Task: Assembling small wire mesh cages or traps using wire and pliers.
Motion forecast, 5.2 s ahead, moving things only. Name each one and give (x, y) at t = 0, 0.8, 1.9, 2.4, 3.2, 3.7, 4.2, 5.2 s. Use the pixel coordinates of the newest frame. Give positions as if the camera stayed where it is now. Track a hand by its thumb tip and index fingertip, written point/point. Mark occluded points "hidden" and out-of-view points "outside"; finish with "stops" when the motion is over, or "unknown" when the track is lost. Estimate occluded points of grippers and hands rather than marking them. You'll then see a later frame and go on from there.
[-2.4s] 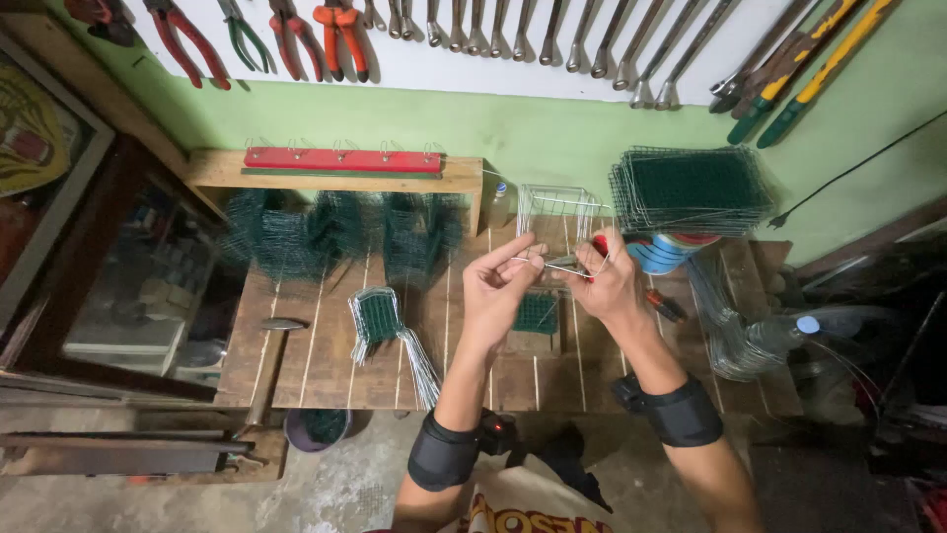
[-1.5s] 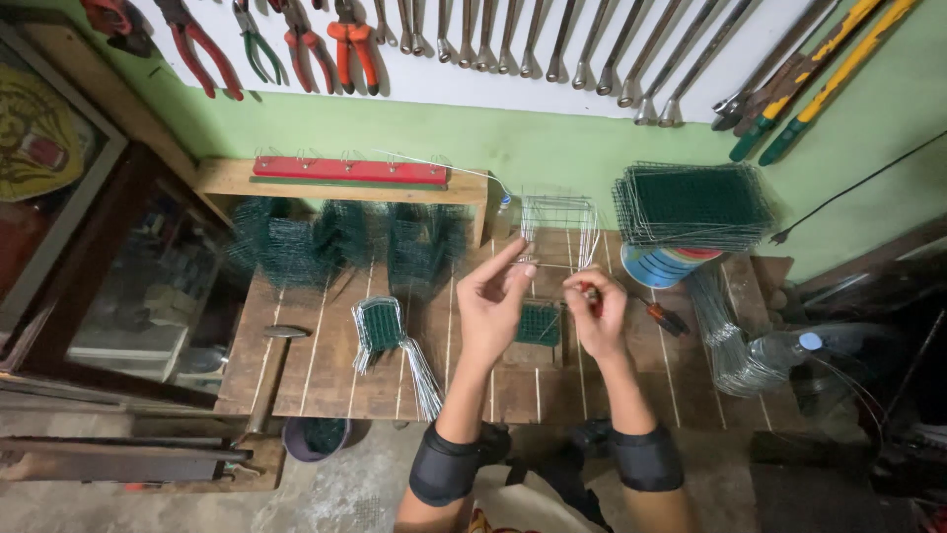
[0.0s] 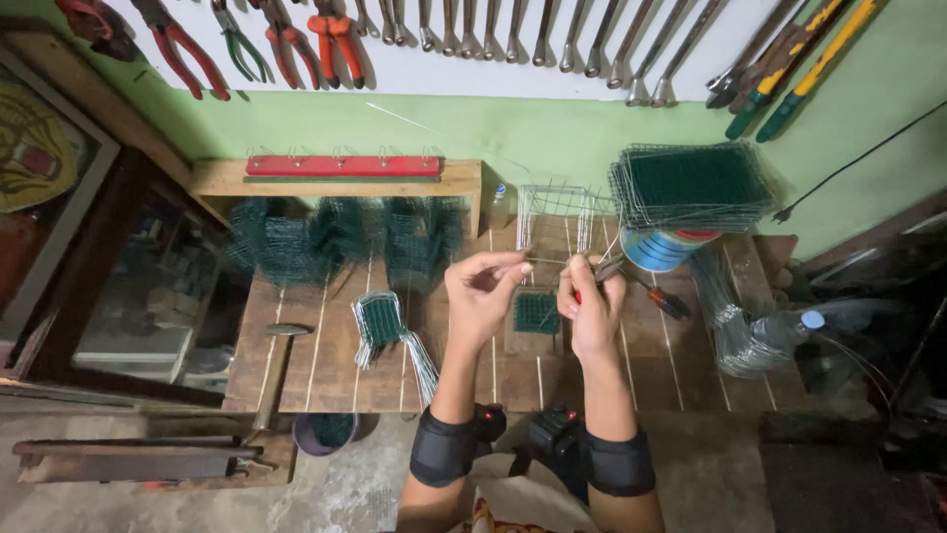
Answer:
left hand: (525, 270)/(521, 258) (527, 264)/(490, 234) (529, 279)/(517, 266) (525, 271)/(499, 267) (532, 278)/(497, 242) (529, 263)/(492, 233) (528, 269)/(520, 239) (535, 272)/(529, 254)
right hand: (578, 258)/(570, 276) (578, 264)/(572, 279) (579, 263)/(575, 281) (567, 270)/(557, 285) (570, 270)/(562, 287) (561, 266)/(552, 284) (559, 266)/(561, 283) (569, 274)/(567, 290)

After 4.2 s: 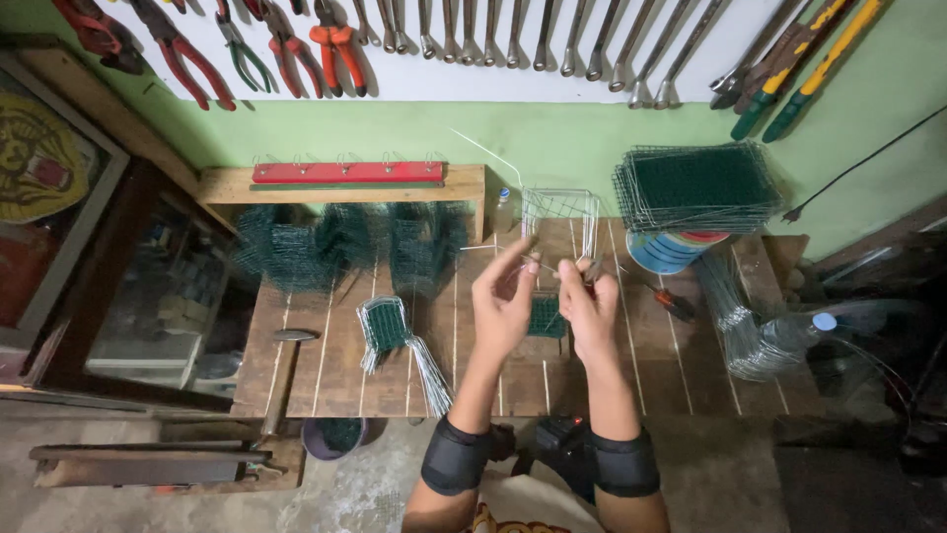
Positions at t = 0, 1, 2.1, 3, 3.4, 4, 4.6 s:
bent wire frame with mesh panel: (556, 227) (560, 232) (566, 229) (564, 235) (553, 238) (544, 254) (538, 221)
red-handled pliers: (586, 280) (596, 289) (596, 292) (582, 296) (568, 298) (615, 262) (592, 254)
left hand: (535, 268)/(526, 238) (542, 271)/(536, 253) (547, 280)/(534, 246) (539, 278)/(531, 250) (530, 281)/(522, 258) (498, 257)/(504, 211) (501, 249)/(477, 206)
right hand: (565, 265)/(568, 282) (576, 273)/(574, 289) (575, 275)/(571, 287) (560, 281)/(561, 298) (547, 289)/(558, 307) (593, 245)/(582, 257) (582, 233)/(579, 255)

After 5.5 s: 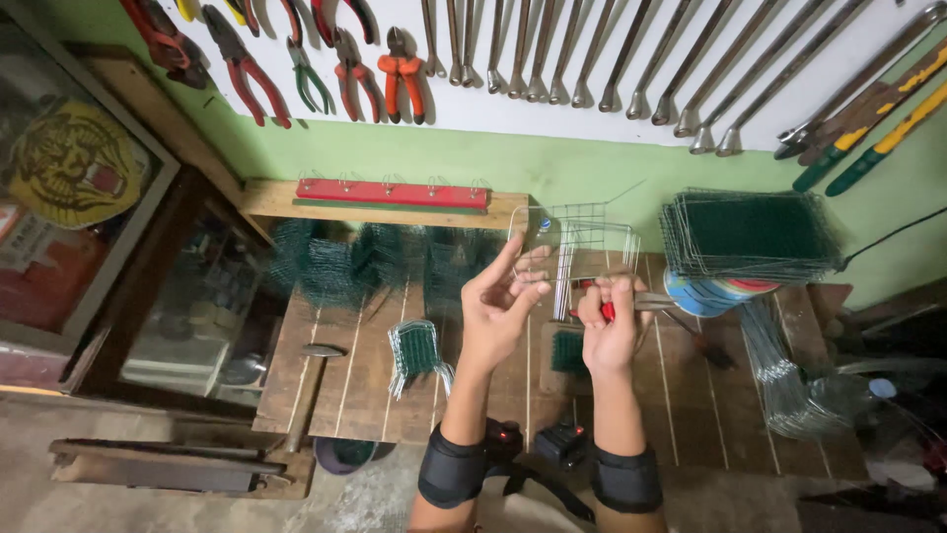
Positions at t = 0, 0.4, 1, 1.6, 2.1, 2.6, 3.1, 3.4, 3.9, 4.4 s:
bent wire frame with mesh panel: (571, 237) (566, 237) (565, 237) (568, 273) (562, 247) (554, 239) (566, 244) (573, 241) (591, 256) (588, 247)
red-handled pliers: (621, 303) (620, 299) (606, 298) (604, 310) (598, 316) (566, 315) (569, 317) (575, 316) (580, 315) (599, 289)
left hand: (544, 288)/(519, 233) (531, 290)/(523, 235) (533, 286)/(522, 245) (543, 311)/(518, 314) (533, 301)/(527, 279) (541, 300)/(529, 278) (547, 301)/(540, 282) (554, 299)/(548, 283) (548, 302)/(560, 279) (564, 311)/(560, 274)
right hand: (624, 281)/(607, 284) (622, 275)/(605, 276) (597, 282)/(573, 291) (585, 293)/(577, 305) (574, 297)/(563, 304) (561, 309)/(553, 303) (568, 312)/(559, 306) (572, 309)/(560, 316) (571, 298)/(566, 318) (575, 307)/(591, 274)

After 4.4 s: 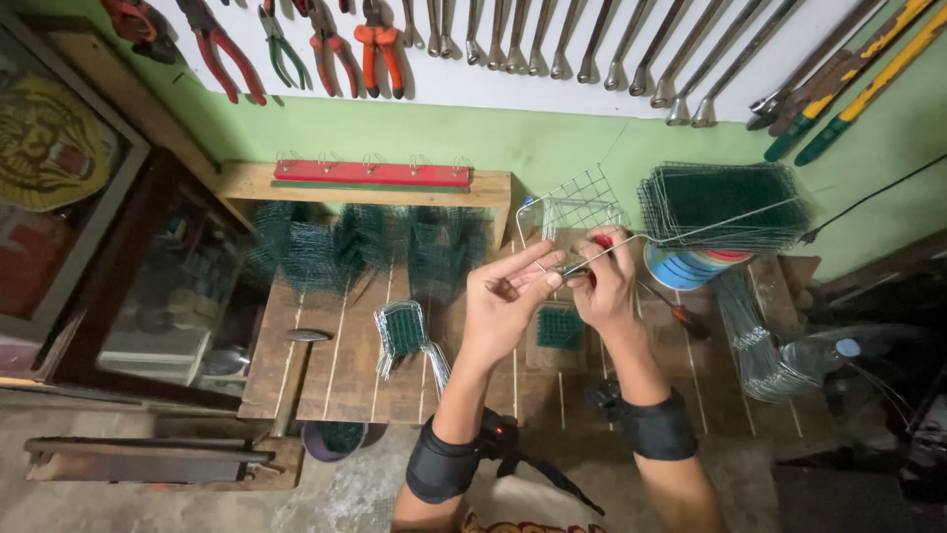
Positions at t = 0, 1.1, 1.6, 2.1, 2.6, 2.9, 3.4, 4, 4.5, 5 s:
bent wire frame with mesh panel: (576, 216) (581, 215) (589, 231) (586, 224) (568, 215) (572, 232) (584, 232) (594, 230) (592, 236) (587, 241)
red-handled pliers: (587, 258) (583, 262) (582, 272) (570, 269) (627, 264) (630, 286) (616, 303) (656, 294) (643, 300) (638, 311)
left hand: (554, 280)/(549, 244) (554, 276)/(551, 250) (558, 271)/(557, 257) (550, 258)/(550, 239) (532, 259)/(528, 236) (550, 275)/(545, 245) (565, 275)/(568, 243) (583, 278)/(579, 246) (572, 275)/(569, 251) (576, 297)/(574, 253)
right hand: (565, 277)/(579, 244) (567, 272)/(577, 254) (571, 272)/(578, 271) (560, 265)/(571, 274) (619, 243)/(610, 242) (625, 263)/(617, 277) (607, 296)/(589, 296) (664, 272)/(650, 271) (646, 276)/(634, 286) (641, 287)/(624, 293)

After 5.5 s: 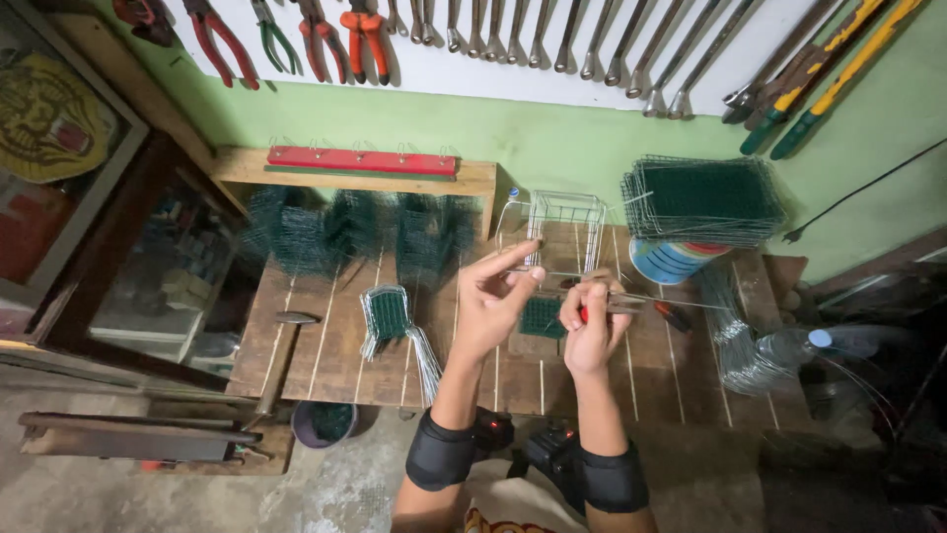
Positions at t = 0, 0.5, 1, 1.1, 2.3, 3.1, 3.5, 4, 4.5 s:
bent wire frame with mesh panel: (550, 234) (561, 238) (564, 237) (564, 236) (562, 245) (560, 237) (559, 237) (583, 248) (630, 231)
red-handled pliers: (599, 306) (612, 312) (610, 309) (610, 308) (602, 316) (603, 314) (603, 315) (627, 313) (684, 296)
left hand: (539, 276)/(535, 245) (556, 289)/(554, 248) (565, 285)/(565, 246) (565, 283)/(563, 244) (571, 286)/(563, 254) (566, 276)/(562, 245) (568, 279)/(561, 242) (596, 280)/(589, 247) (652, 266)/(635, 234)
right hand: (599, 287)/(584, 291) (611, 290)/(596, 296) (608, 286)/(592, 294) (608, 286)/(592, 296) (600, 296)/(585, 309) (602, 293)/(590, 299) (602, 293)/(592, 298) (625, 292)/(618, 300) (678, 277)/(666, 292)

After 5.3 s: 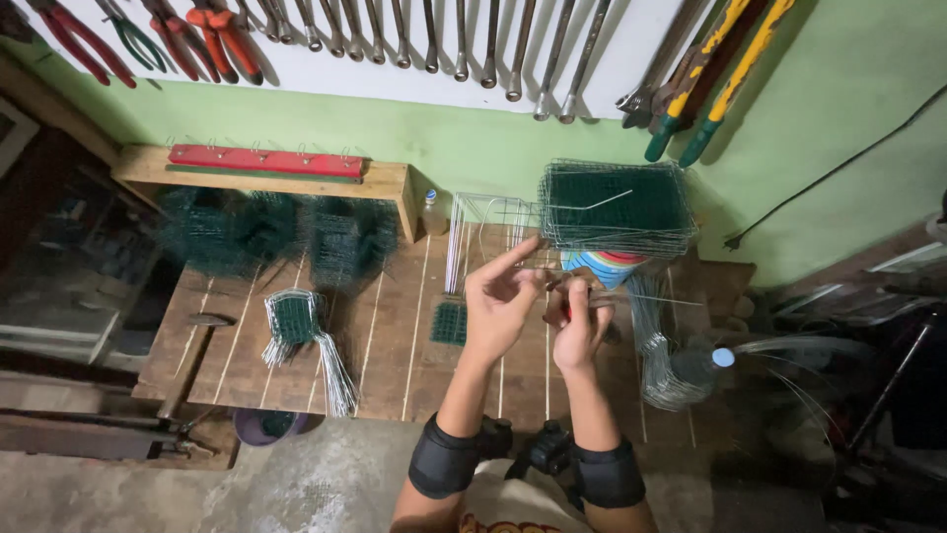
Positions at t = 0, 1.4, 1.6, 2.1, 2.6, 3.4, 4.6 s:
bent wire frame with mesh panel: (521, 231) (378, 280) (374, 295) (333, 316) (323, 299) (335, 310) (337, 315)
red-handled pliers: (580, 303) (473, 307) (417, 331) (371, 335) (350, 323) (361, 331) (378, 331)
left hand: (535, 279)/(534, 242) (355, 309)/(349, 274) (344, 322)/(344, 291) (325, 336)/(314, 326) (315, 324)/(300, 322) (328, 334)/(309, 321) (336, 347)/(294, 314)
right hand: (581, 281)/(561, 289) (457, 308)/(457, 288) (398, 322)/(391, 318) (353, 334)/(367, 345) (341, 320)/(348, 314) (345, 334)/(363, 303) (348, 340)/(367, 312)

